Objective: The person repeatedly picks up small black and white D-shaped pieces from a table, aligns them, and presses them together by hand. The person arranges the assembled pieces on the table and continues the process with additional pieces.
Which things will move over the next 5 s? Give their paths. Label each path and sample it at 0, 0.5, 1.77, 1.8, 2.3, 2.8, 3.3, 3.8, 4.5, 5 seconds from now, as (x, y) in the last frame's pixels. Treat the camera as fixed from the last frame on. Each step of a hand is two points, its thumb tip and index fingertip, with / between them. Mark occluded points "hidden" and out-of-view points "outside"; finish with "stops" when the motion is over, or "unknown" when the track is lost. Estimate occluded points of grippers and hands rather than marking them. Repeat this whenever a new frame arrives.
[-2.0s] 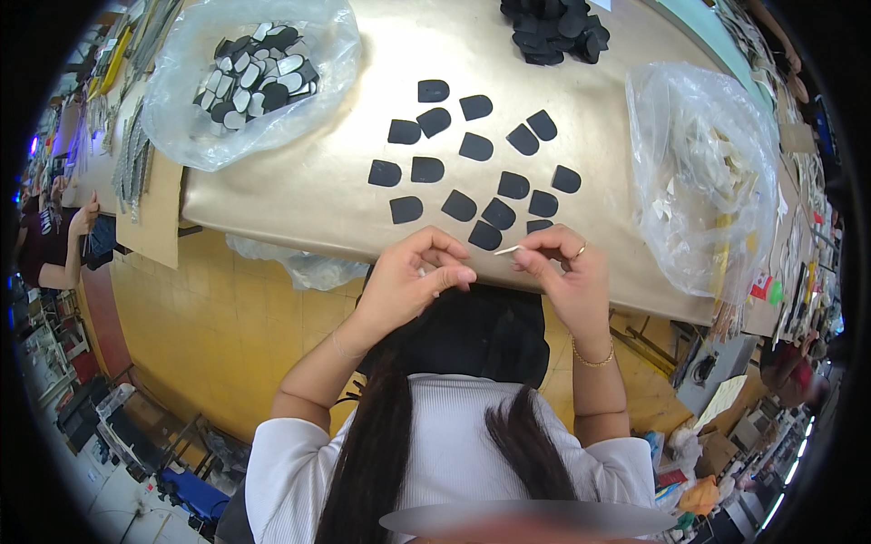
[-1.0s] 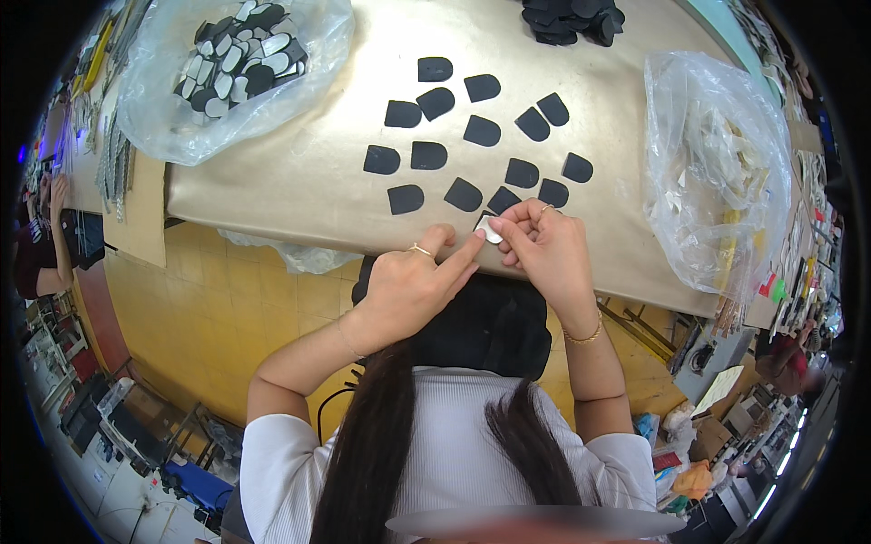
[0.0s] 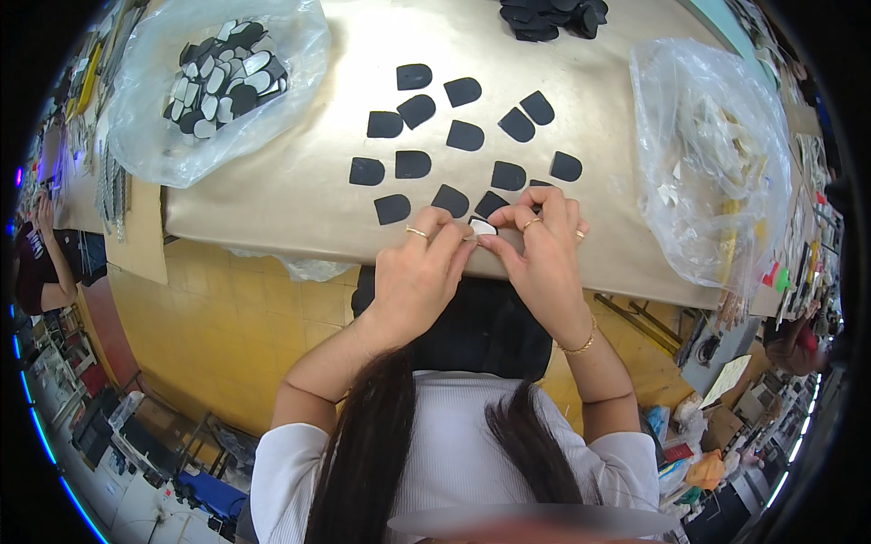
left hand: (469, 246)/(466, 233) (466, 248)/(468, 216) (468, 255)/(472, 232) (467, 256)/(473, 232) (467, 261)/(472, 236) (473, 270)/(486, 228) (476, 266)/(484, 220) (474, 246)/(481, 222) (469, 254)/(473, 232) (464, 256)/(472, 235)
right hand: (487, 240)/(498, 222) (486, 240)/(497, 232) (490, 257)/(499, 255) (490, 259)/(498, 258) (521, 213)/(534, 210) (511, 207)/(523, 212) (511, 209)/(521, 213) (508, 222)/(525, 196) (502, 224)/(513, 212) (534, 178)/(546, 177)

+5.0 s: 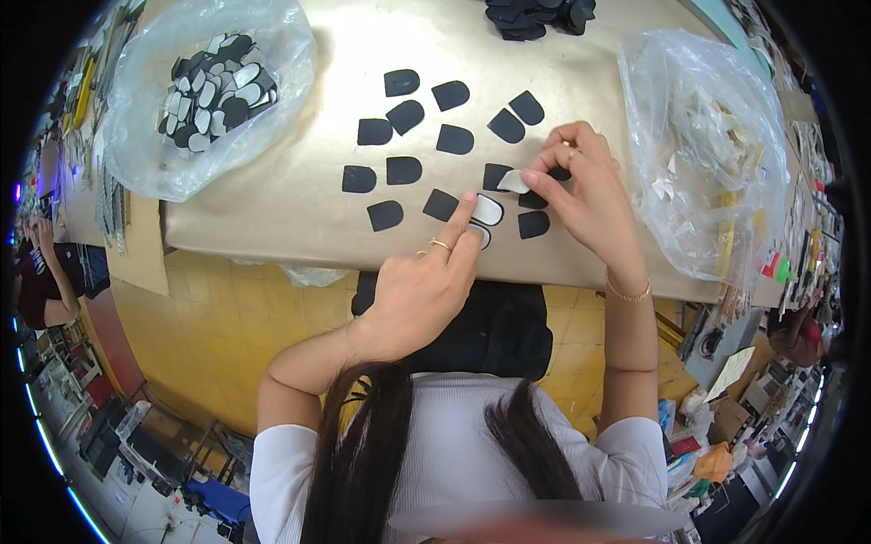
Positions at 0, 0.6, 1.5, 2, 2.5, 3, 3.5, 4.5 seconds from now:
white D-shaped piece: hidden hidden hidden (560, 150) (557, 205) (545, 205) (540, 205) hidden
left hand: (459, 259)/(466, 237) (488, 250)/(495, 214) (490, 246)/(494, 211) (500, 244)/(501, 208) (485, 229)/(492, 196) (518, 279)/(530, 249) (527, 273)/(537, 239) (518, 303)/(524, 271)
right hand: (527, 179)/(539, 177) (513, 174)/(524, 178) (503, 184)/(496, 170) (563, 158)/(571, 154) (562, 202)/(559, 192) (542, 198)/(546, 184) (536, 204)/(542, 191) (490, 217)/(493, 198)

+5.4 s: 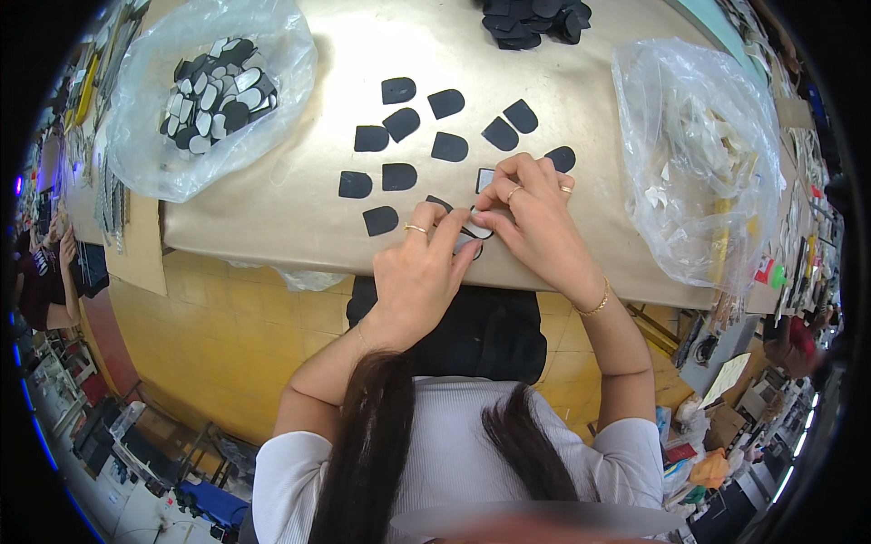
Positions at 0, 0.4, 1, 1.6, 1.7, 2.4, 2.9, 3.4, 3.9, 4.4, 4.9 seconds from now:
white D-shaped piece: hidden hidden (537, 211) (523, 225) (523, 226) (524, 190) stops
white D-shaped piece: hidden (499, 227) (553, 223) (547, 215) (548, 215) (541, 229) (526, 240) (518, 237) (516, 236) (522, 234) hidden
black D-shaped piece: (539, 211) (539, 211) (539, 211) (525, 226) (525, 226) (524, 190) stops
left hand: (473, 246)/(466, 215) (471, 248)/(470, 220) (513, 292)/(521, 257) (503, 300)/(511, 272) (502, 299)/(510, 273) (476, 285)/(493, 265) (482, 286)/(493, 259) (492, 291)/(506, 265) (494, 288)/(509, 252) (521, 286)/(528, 246) (422, 185)/(470, 173)
right hand: (482, 219)/(488, 207) (507, 223)/(517, 214) (553, 218)/(552, 213) (551, 207)/(546, 206) (555, 203)/(549, 202) (543, 214)/(540, 211) (529, 231)/(531, 226) (519, 230)/(524, 219) (519, 229)/(528, 211) (534, 214)/(551, 201) (454, 280)/(463, 232)

